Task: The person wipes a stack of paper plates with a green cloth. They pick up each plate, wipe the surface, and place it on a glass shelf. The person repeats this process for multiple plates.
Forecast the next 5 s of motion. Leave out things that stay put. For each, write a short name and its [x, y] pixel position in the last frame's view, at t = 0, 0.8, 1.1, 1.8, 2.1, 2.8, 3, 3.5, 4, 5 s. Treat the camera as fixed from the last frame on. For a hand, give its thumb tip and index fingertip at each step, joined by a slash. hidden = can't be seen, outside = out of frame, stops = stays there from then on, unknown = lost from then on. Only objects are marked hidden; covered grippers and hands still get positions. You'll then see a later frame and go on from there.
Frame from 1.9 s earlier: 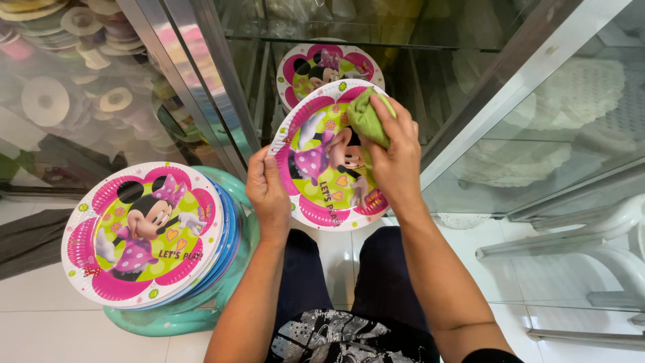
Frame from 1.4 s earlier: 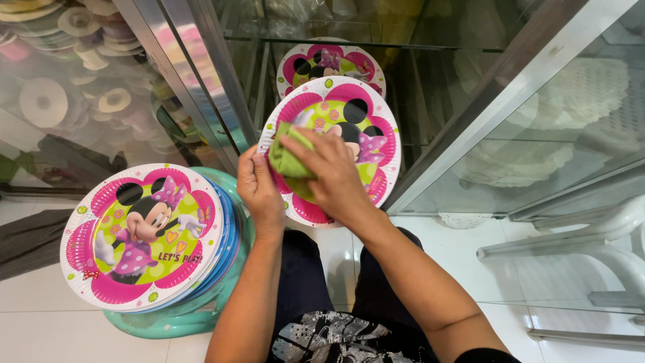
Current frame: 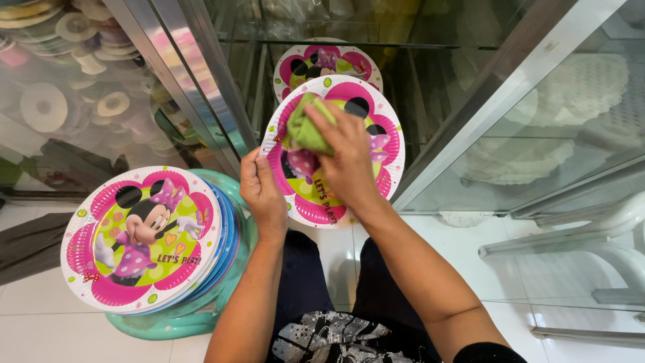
green cloth: [309, 125] [337, 169] [365, 122] [290, 170] [309, 193] [340, 153] [310, 173] [336, 195] [370, 113] [303, 200]
Minnie Mouse paper plate: [333, 150] [307, 144] [321, 150] [327, 152] [316, 146] [321, 149] [325, 149] [308, 143] [330, 155] [318, 144]
left hand: [257, 160]/[266, 150] [232, 155]/[244, 147] [249, 157]/[260, 150] [250, 157]/[262, 147] [239, 154]/[250, 146] [249, 156]/[259, 150] [251, 157]/[262, 150] [230, 154]/[242, 147] [256, 162]/[268, 156] [240, 152]/[251, 146]
right hand: [314, 145]/[308, 106] [351, 184]/[324, 157] [363, 143]/[367, 104] [299, 190]/[276, 156] [327, 207]/[295, 182] [343, 174]/[336, 139] [324, 190]/[300, 160] [354, 208]/[321, 187] [362, 133]/[372, 91] [327, 212]/[288, 191]

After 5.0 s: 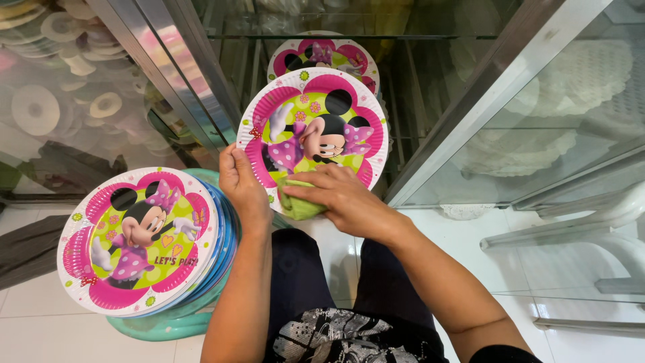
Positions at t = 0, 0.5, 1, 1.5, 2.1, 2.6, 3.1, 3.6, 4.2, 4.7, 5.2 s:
green cloth: [299, 198] [399, 127] [394, 108] [383, 110] [386, 117] [290, 166] [214, 218] [214, 219] [217, 217] [286, 137] [266, 149]
Minnie Mouse paper plate: [313, 140] [304, 104] [312, 79] [321, 78] stops
Minnie Mouse paper plate: [137, 240] [137, 240] [137, 240] [137, 240] [137, 240] [137, 240] [145, 238] [145, 237] [102, 239] [232, 162] [294, 149]
left hand: [234, 151]/[245, 144] [244, 120]/[249, 112] [268, 82]/[254, 76] [277, 84]/[262, 78] [276, 89]/[255, 79] [194, 170]/[174, 153] [94, 245]/[52, 239] [89, 247]/[50, 244] [29, 261]/outside [174, 182]/[166, 174] [228, 162]/[237, 153]
right hand: [323, 210]/[283, 189] [391, 127]/[406, 92] [390, 100]/[407, 83] [380, 102]/[391, 89] [387, 110]/[400, 97] [281, 163]/[293, 130] [203, 220]/[204, 181] [201, 221]/[203, 185] [207, 224]/[208, 185] [283, 156]/[281, 114] [273, 168]/[257, 131]

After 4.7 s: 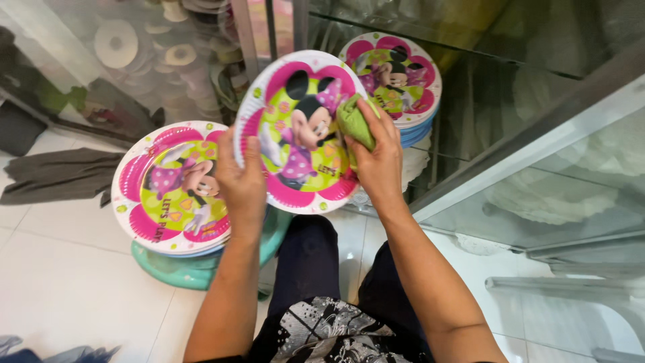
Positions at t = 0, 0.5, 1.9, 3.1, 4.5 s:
green cloth: [357, 122] [340, 127] [345, 122] [412, 99] [417, 109]
Minnie Mouse paper plate: [302, 132] [358, 135] [370, 139] [383, 134] [367, 125]
left hand: [250, 136]/[243, 127] [300, 131]/[308, 125] [303, 134]/[316, 130] [313, 132]/[329, 134] [298, 124]/[313, 126]
right hand: [347, 139]/[360, 99] [337, 147]/[340, 107] [346, 141]/[343, 105] [397, 118]/[422, 75] [410, 131]/[421, 89]

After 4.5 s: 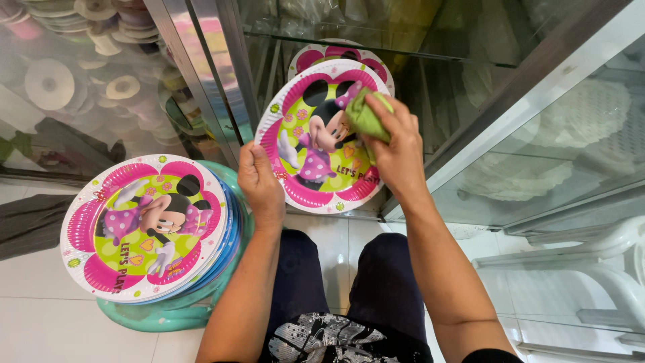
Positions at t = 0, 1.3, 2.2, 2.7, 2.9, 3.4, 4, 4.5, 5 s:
green cloth: [368, 116] [337, 127] [296, 144] [335, 166] [375, 135] [412, 104] [399, 107] [406, 104] [318, 148]
Minnie Mouse paper plate: [324, 136] [327, 136] [330, 134] [321, 126] [322, 118] [339, 83] stops
left hand: [251, 147]/[268, 145] [256, 147]/[272, 144] [258, 143]/[274, 141] [253, 139]/[266, 141] [258, 132]/[272, 132] [295, 86]/[290, 82] [307, 88]/[287, 76] [303, 88]/[280, 76] [205, 165]/[174, 140]
right hand: [366, 137]/[368, 96] [340, 149]/[335, 110] [297, 166]/[291, 126] [340, 187]/[323, 152] [373, 152]/[372, 117] [408, 96]/[425, 77] [394, 99]/[412, 80] [399, 99]/[421, 77] [309, 149]/[325, 109]

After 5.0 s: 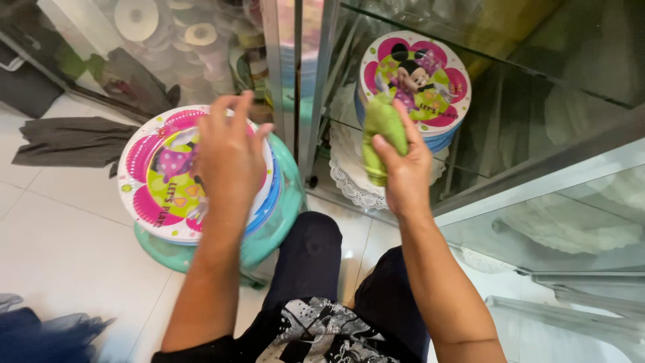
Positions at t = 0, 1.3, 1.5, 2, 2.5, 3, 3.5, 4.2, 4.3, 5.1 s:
green cloth: [383, 137] [266, 169] [272, 167] [351, 127] [356, 157] [409, 169] [462, 116] [370, 180] [382, 192] [438, 133]
Minnie Mouse paper plate: [193, 173] [192, 168] [191, 163] [305, 154] [363, 157] [378, 147] [420, 158] [413, 140] [408, 138] [420, 139]
left hand: [269, 126]/[249, 93] [144, 161]/[115, 134] [132, 153]/[107, 128] [256, 143]/[248, 119] [316, 154]/[314, 135] [318, 134]/[316, 121] [358, 139]/[360, 129] [335, 118]/[348, 113] [328, 115]/[342, 110] [341, 120]/[354, 115]
right hand: [374, 136]/[402, 99] [260, 171]/[267, 133] [265, 170]/[270, 132] [339, 140]/[360, 97] [353, 177]/[363, 139] [403, 185]/[413, 156] [443, 130]/[479, 97] [384, 200]/[363, 171] [396, 209]/[373, 184] [426, 151]/[446, 113]

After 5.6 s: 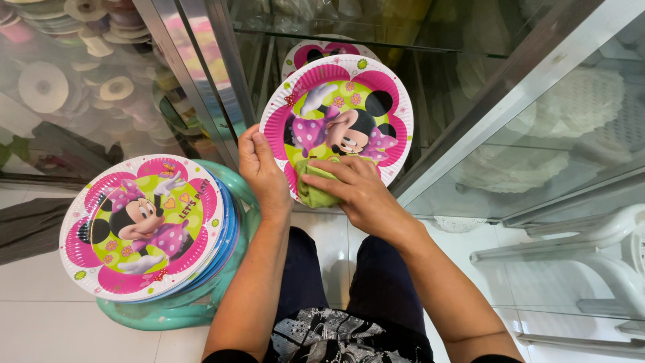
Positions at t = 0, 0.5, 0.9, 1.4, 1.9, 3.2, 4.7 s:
green cloth: [317, 183] [375, 138] [384, 91] [305, 135] [338, 152] [304, 182] [302, 171]
Minnie Mouse paper plate: [336, 131] [330, 130] [346, 146] [339, 141] [326, 135] stops
left hand: [252, 135]/[265, 127] [252, 136]/[262, 129] [284, 147]/[292, 140] [264, 143]/[275, 133] [249, 140]/[261, 133] stops
right hand: [335, 196]/[304, 178] [379, 159]/[368, 123] [374, 111]/[393, 66] [320, 157]/[297, 121] [354, 172]/[329, 142] [326, 195]/[291, 175] [324, 189]/[289, 165]

